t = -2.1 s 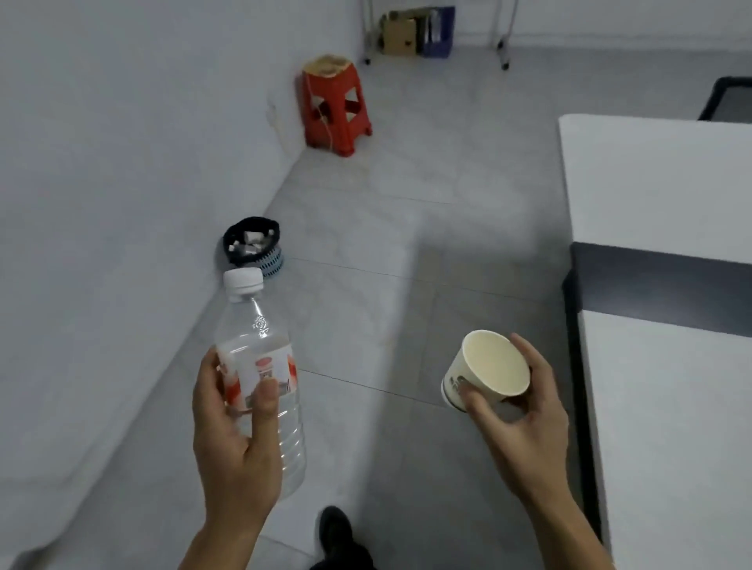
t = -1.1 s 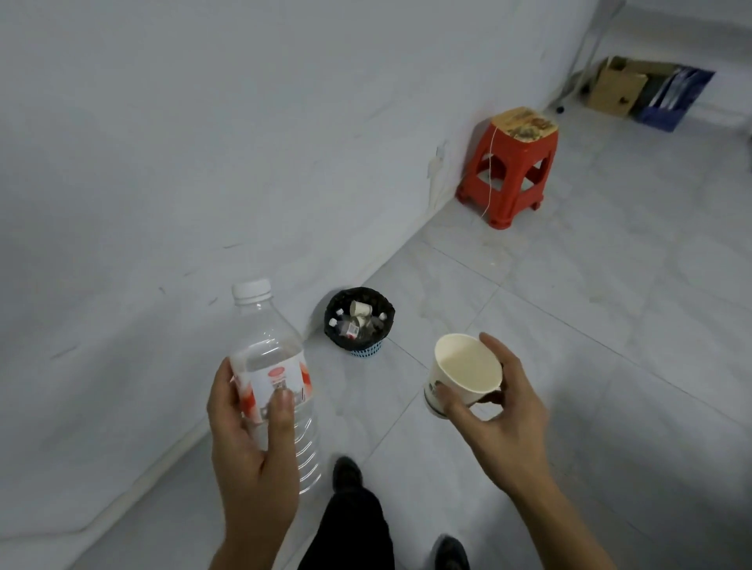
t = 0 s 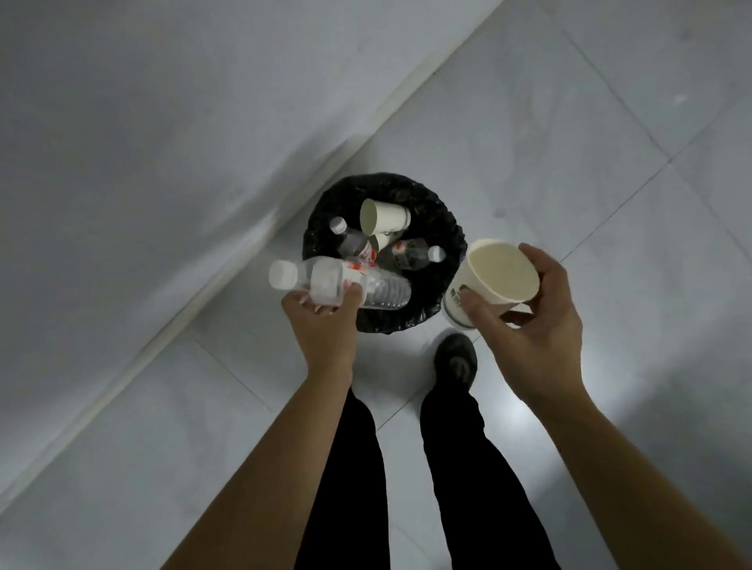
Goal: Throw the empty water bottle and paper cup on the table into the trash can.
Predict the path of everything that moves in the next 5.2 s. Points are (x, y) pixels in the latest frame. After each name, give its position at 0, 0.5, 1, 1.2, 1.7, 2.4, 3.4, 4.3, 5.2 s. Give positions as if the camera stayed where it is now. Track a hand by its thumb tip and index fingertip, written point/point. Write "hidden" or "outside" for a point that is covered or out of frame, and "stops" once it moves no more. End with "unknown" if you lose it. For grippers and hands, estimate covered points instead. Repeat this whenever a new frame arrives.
clear plastic water bottle: (347, 284) (359, 291) (368, 292) (368, 292) (368, 292) (368, 292) hidden hidden hidden
white paper cup: (491, 282) (356, 201) (364, 244) (364, 244) (364, 244) (364, 244) hidden hidden hidden
left hand: (357, 288)/(316, 285) (370, 296)/(350, 290) (332, 296)/(289, 294) (293, 295)/(267, 270) unknown
right hand: (465, 297)/(519, 247) (345, 225)/(364, 177) (385, 237)/(399, 191) (478, 236)/(493, 196) unknown

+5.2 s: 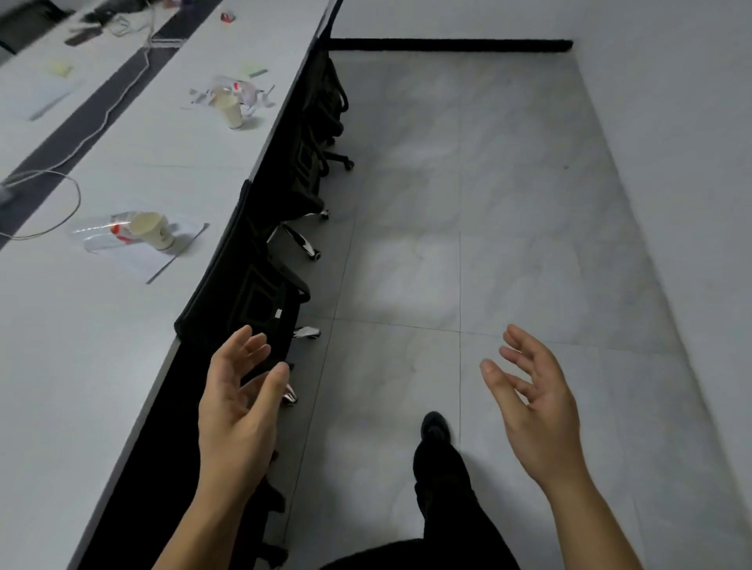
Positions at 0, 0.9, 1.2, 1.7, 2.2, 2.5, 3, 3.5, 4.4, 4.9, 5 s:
clear plastic water bottle: (108, 232) (108, 232) (108, 232) (115, 231) (54, 155) (91, 162) (170, 309) outside hidden hidden hidden
white paper cup: (153, 230) (153, 230) (153, 230) (153, 231) (71, 195) (99, 208) (362, 366) outside hidden hidden hidden
left hand: (281, 368)/(258, 327) (115, 167)/(75, 159) (116, 194)/(77, 205) (159, 215)/(126, 237) (75, 173)/(51, 201) (101, 176)/(74, 226) (335, 309)/(401, 424) outside unknown
right hand: (489, 366)/(507, 327) (199, 105)/(189, 83) (137, 136)/(125, 127) (134, 211)/(108, 231) (65, 152)/(57, 152) (88, 150)/(77, 169) (180, 291)/(142, 325) outside unknown

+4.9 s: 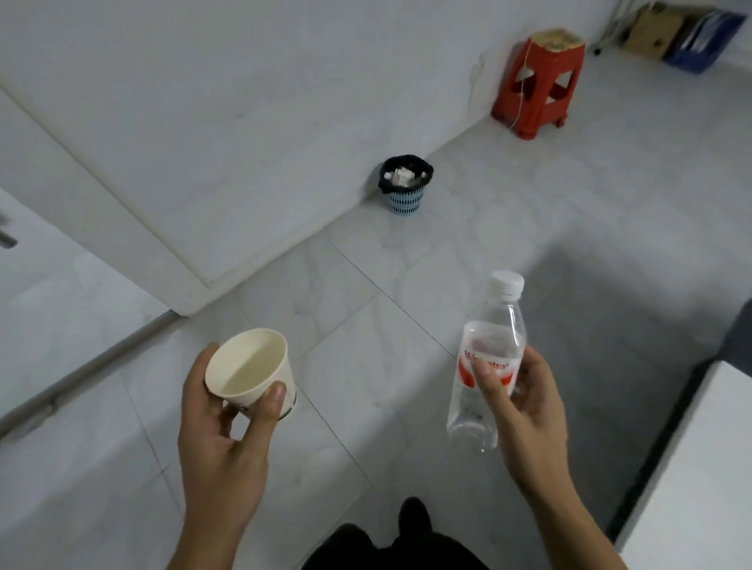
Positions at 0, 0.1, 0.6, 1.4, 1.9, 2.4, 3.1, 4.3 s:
clear plastic water bottle: (486, 361) (452, 281) (395, 104) (428, 23) (425, 79) (419, 145) (410, 152) (410, 152)
white paper cup: (253, 373) (239, 304) (279, 88) (362, 5) (382, 85) (395, 157) stops
left hand: (288, 395)/(230, 350) (268, 320)/(215, 283) (293, 98)/(267, 80) (369, 17)/(358, 1) (385, 93)/(379, 83) (399, 161)/(389, 157) (394, 118)/(388, 118) (410, 14)/(428, 3)
right hand: (477, 370)/(495, 345) (442, 288)/(460, 270) (388, 104)/(404, 107) (426, 16)/(436, 26) (423, 68)/(432, 85) (415, 140)/(424, 146) (426, 123)/(433, 133) (380, 47)/(392, 55)

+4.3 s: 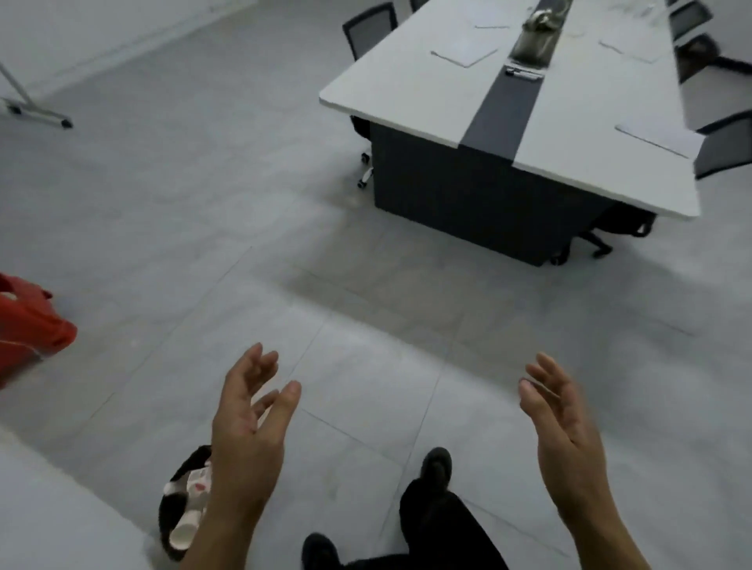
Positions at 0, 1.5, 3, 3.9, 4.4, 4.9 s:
left hand: (293, 386)/(267, 344) outside outside outside outside (677, 5)/(657, 10)
right hand: (525, 386)/(534, 353) outside outside outside outside (669, 7)/(656, 5)

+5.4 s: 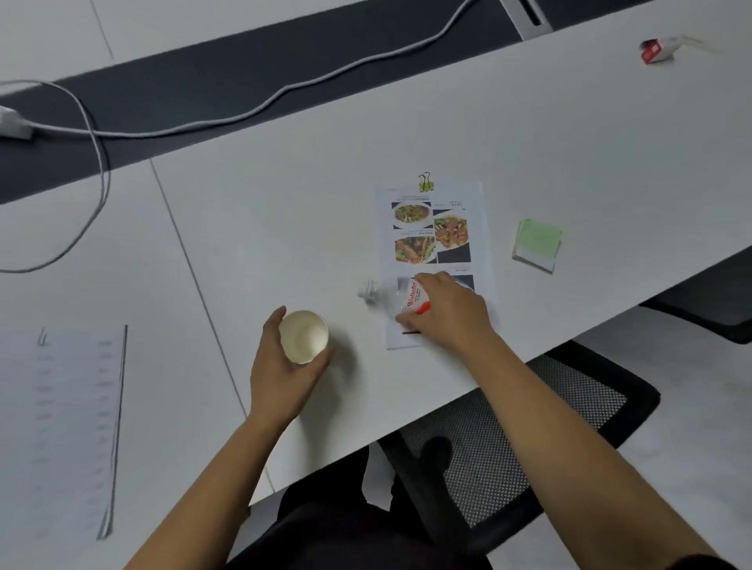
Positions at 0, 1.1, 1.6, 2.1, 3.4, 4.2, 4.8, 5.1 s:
clear plastic water bottle: (414, 297) outside hidden hidden hidden hidden hidden hidden
right hand: (398, 316)/(418, 279) outside unknown

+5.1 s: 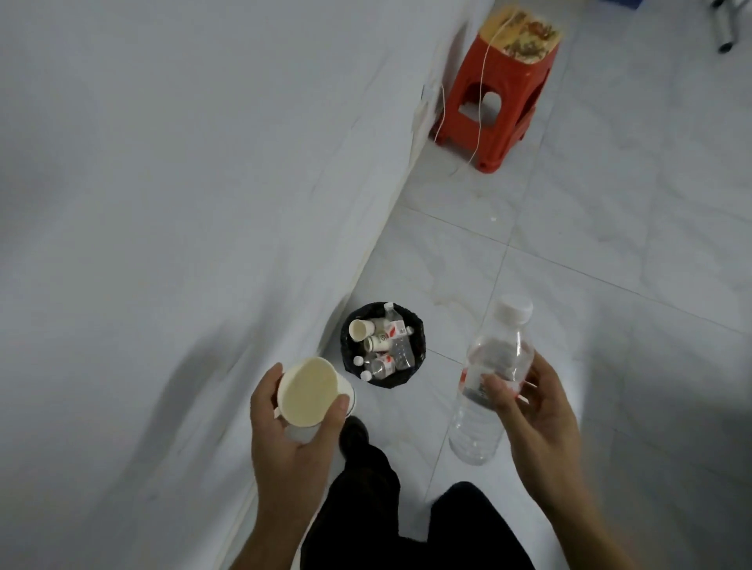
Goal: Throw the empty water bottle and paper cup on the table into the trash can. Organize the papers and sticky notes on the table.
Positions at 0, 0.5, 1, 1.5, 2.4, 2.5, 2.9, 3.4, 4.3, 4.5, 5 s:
clear plastic water bottle: (491, 382) (391, 339) (376, 344) (393, 304) hidden hidden hidden hidden hidden hidden hidden
white paper cup: (315, 394) (342, 323) (354, 329) (383, 291) hidden hidden hidden hidden hidden hidden hidden
left hand: (349, 408)/(288, 364) (352, 324)/(332, 314) (365, 330)/(349, 325) (369, 298)/(357, 292) (581, 523)/(623, 470) outside unknown
right hand: (487, 378)/(507, 345) (387, 328)/(402, 322) (380, 343)/(392, 333) (447, 308)/(449, 306) outside outside unknown

